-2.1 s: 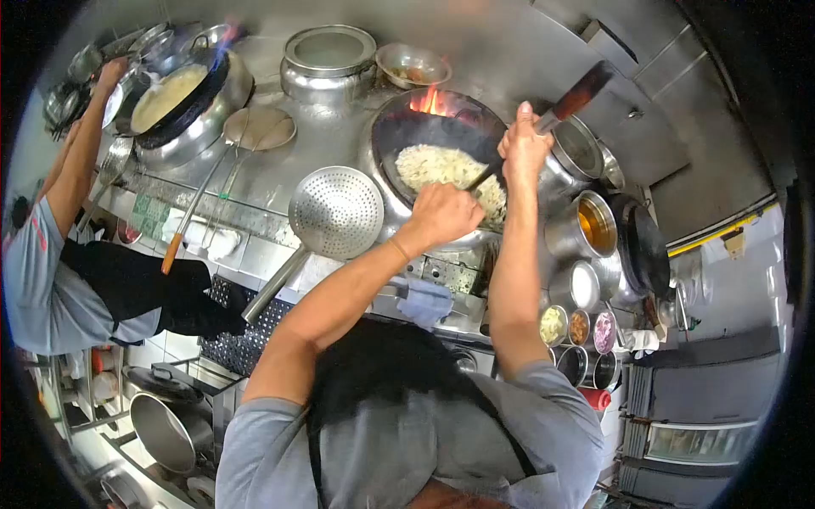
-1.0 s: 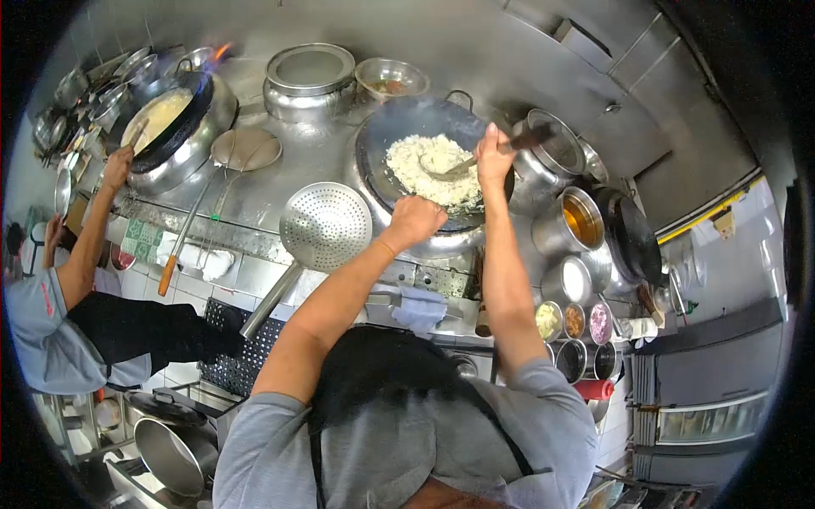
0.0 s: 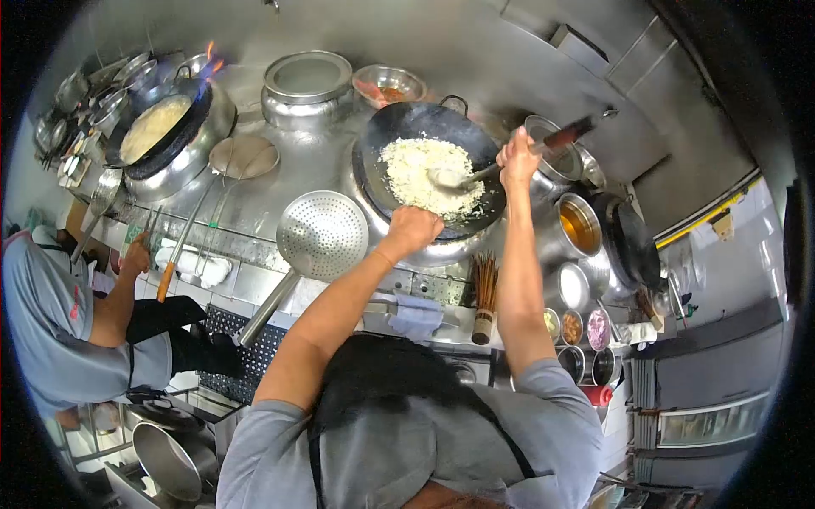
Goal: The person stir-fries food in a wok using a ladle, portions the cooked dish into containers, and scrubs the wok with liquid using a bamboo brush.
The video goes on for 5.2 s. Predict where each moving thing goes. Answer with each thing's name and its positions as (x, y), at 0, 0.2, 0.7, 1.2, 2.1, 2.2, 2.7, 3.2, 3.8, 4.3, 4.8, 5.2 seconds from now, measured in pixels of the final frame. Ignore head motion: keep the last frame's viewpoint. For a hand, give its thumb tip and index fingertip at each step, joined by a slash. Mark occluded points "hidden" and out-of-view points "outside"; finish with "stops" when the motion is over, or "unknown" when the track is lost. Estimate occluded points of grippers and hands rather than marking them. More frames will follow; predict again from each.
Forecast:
black wok: (433, 169) (426, 169) (429, 186) (431, 180) (423, 164) (421, 164) (423, 168) (419, 199) (426, 174) (432, 189) (419, 185) (409, 185)
long-handled metal ladle: (506, 164) (481, 179) (494, 163) (536, 166) (451, 210) (463, 198) (487, 189) (483, 221) (481, 250) (491, 214) (518, 249) (518, 248)
left hand: (440, 221)/(427, 231) (440, 226)/(428, 234) (436, 265)/(422, 273) (431, 257)/(419, 266) (435, 221)/(426, 231) (434, 221)/(425, 229) (435, 221)/(428, 229) (460, 274)/(450, 281) (442, 238)/(432, 248) (438, 267)/(429, 273) (467, 221)/(453, 229) (450, 230)/(431, 242)
right hand: (521, 128)/(518, 145) (501, 142)/(491, 162) (500, 123)/(498, 151) (557, 119)/(548, 138) (466, 227)/(451, 225) (475, 233)/(478, 219) (486, 201)/(492, 186) (505, 260)/(503, 235) (520, 298)/(517, 270) (516, 261)/(515, 238) (554, 282)/(550, 259) (567, 291)/(560, 264)

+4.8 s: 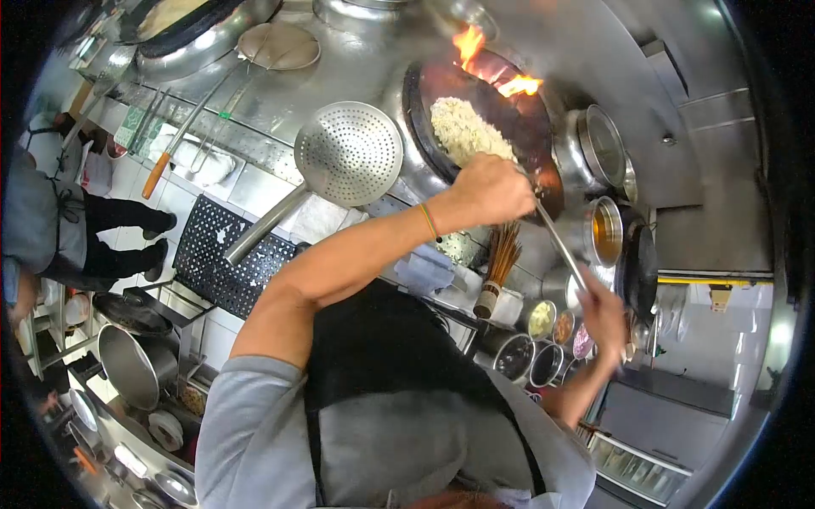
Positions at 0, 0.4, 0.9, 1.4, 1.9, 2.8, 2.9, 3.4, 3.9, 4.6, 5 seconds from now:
black wok: (488, 137) (482, 135) (482, 126) (484, 122) (493, 124) (494, 119) (497, 117) (498, 115) (500, 118) (492, 114) (480, 121)
long-handled metal ladle: (558, 242) (556, 240) (554, 229) (546, 219) (535, 200) (653, 191) (642, 197) (542, 170) (497, 163) (561, 217) (537, 205)
left hand: (527, 197)/(508, 199) (510, 202)/(486, 207) (510, 196)/(488, 199) (512, 184)/(492, 189) (505, 188)/(485, 195) (481, 180)/(465, 187) (478, 179)/(473, 180) (453, 191)/(478, 173) (452, 192)/(479, 174) (471, 188)/(475, 182) (492, 201)/(480, 198)
right hand: (580, 290)/(585, 265) (587, 303)/(591, 274) (583, 288)/(584, 264) (572, 271)/(574, 249) (555, 254)/(560, 230) (626, 248)/(631, 213) (619, 243)/(620, 203) (546, 205)/(538, 185) (509, 182)/(505, 184) (578, 283)/(584, 250) (517, 231)/(515, 201)

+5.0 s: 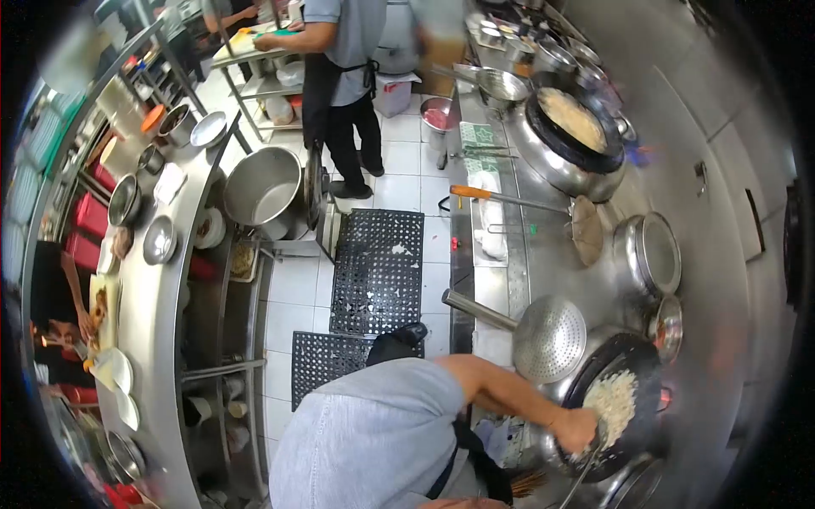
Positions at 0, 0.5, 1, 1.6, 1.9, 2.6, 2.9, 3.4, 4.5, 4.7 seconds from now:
long-handled metal ladle: (581, 476) (622, 455) (600, 454) (614, 462) (612, 450) (585, 471) (573, 490) (578, 490) (603, 445) (621, 457)
left hand: (572, 449)/(568, 440) (552, 448)/(549, 437) (578, 439)/(578, 431) (578, 439)/(577, 430) (577, 439)/(576, 429) (576, 438)/(575, 429) (579, 465)/(579, 454) (569, 443)/(560, 436) (582, 437)/(574, 431) (576, 436)/(570, 430)
right hand: (554, 478)/(575, 462) (567, 459)/(587, 445) (574, 459)/(594, 449) (580, 460)/(599, 455) (588, 459)/(603, 458) (571, 472)/(585, 462) (565, 483)/(579, 472) outside (588, 471)/(586, 467) (596, 476)/(592, 475)

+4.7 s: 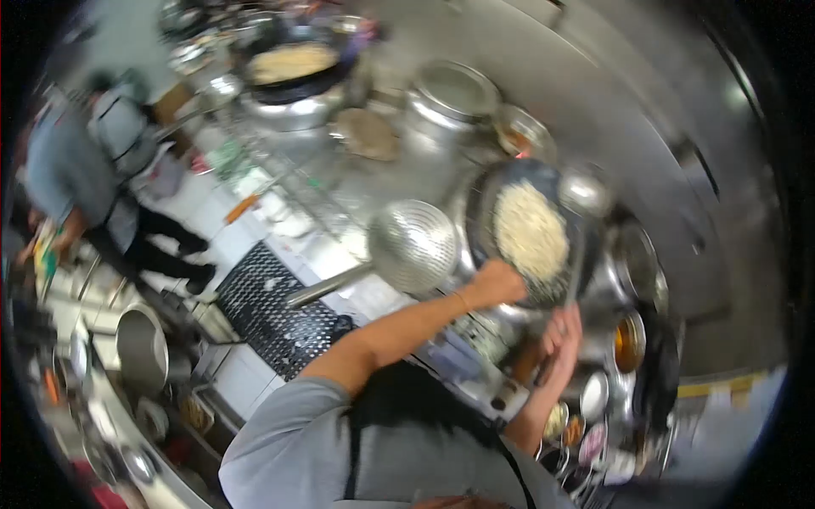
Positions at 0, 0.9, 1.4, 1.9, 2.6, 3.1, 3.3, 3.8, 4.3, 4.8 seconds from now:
black wok: (532, 232) (530, 234) (530, 239) (530, 244) (527, 251) (531, 226) (531, 223) (533, 221) (534, 227) (539, 233)
long-handled metal ladle: (576, 274) (568, 307) (568, 298) (567, 289) (576, 283) (596, 283) (558, 270) (558, 254) (532, 269) (551, 290)
right hand: (571, 307)/(567, 310) (563, 356)/(574, 327) unknown

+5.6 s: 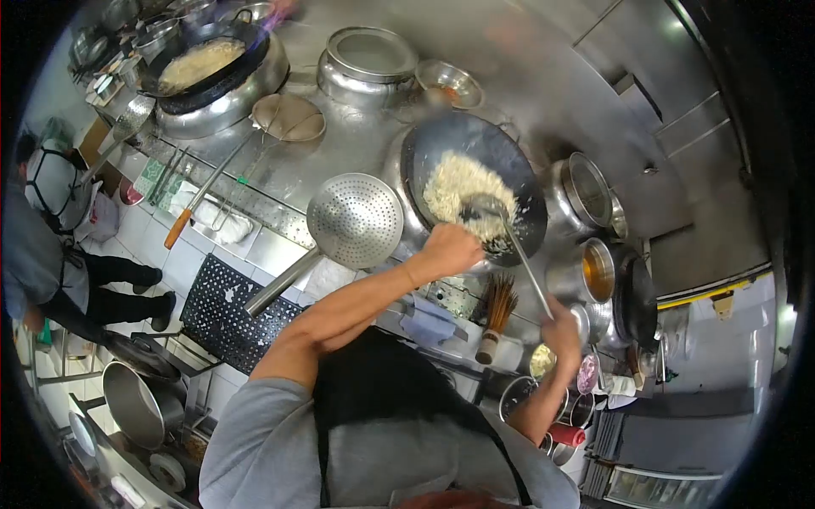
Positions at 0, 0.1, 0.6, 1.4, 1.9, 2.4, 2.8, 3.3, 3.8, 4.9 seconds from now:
black wok: (478, 186) (476, 192) (467, 200) (473, 183) (484, 180) (481, 178) (479, 177) (481, 175) (479, 178) (473, 194)
long-handled metal ladle: (526, 265) (531, 257) (532, 273) (541, 290) (596, 241) (514, 229) (510, 214) (509, 211) (528, 270) (513, 241)
left hand: (479, 254)/(465, 259) (457, 277)/(444, 281) (457, 283)/(441, 287) (494, 242)/(479, 247) (468, 242)/(455, 247) (447, 247)/(463, 229) (443, 248)/(463, 228) (440, 248)/(463, 230) (465, 235)/(463, 233) (461, 269)/(445, 274)
right hand: (548, 325)/(552, 303) (550, 325)/(555, 300) (553, 332)/(559, 302) (570, 347)/(574, 321) (567, 307)/(571, 284) (519, 245)/(512, 237) (511, 219)/(506, 230) (496, 218)/(503, 207) (534, 325)/(543, 299) (523, 293)/(528, 270)

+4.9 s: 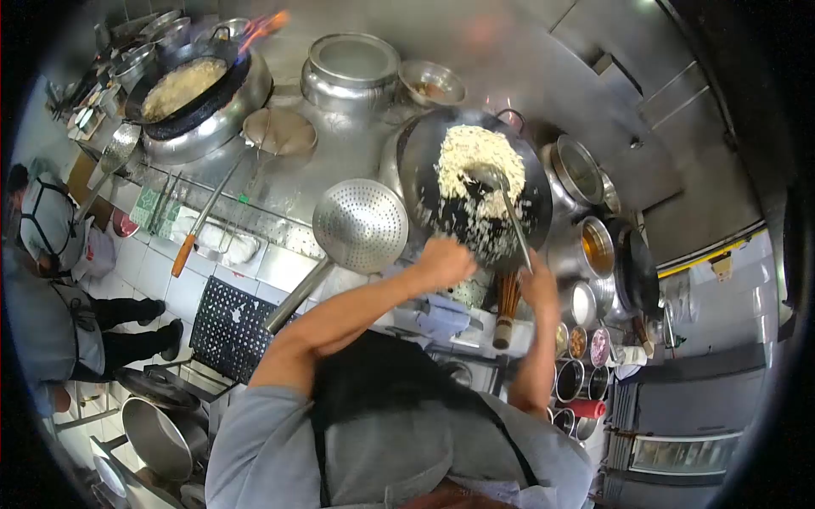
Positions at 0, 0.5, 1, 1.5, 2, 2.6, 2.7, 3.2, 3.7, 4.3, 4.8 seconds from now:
long-handled metal ladle: (516, 229) (521, 221) (548, 189) (491, 204) (514, 203) (514, 225) (513, 225) (514, 232) (527, 242) (542, 230) (527, 231)
left hand: (472, 261)/(456, 268) (469, 267)/(459, 269) (484, 230)/(473, 225) (481, 230)/(470, 225) (479, 230)/(468, 224) (481, 230)/(470, 226) (481, 230)/(469, 227) (481, 231)/(471, 228) (494, 252)/(483, 248) (484, 268)/(473, 264) (479, 274)/(467, 269)
right hand: (532, 277)/(534, 255) (525, 265)/(531, 249) (508, 249)/(509, 232) (498, 233)/(499, 216) (509, 230)/(512, 213) (515, 248)/(515, 236) (515, 245)/(515, 232) (524, 260)/(524, 239) (534, 275)/(539, 262) stops

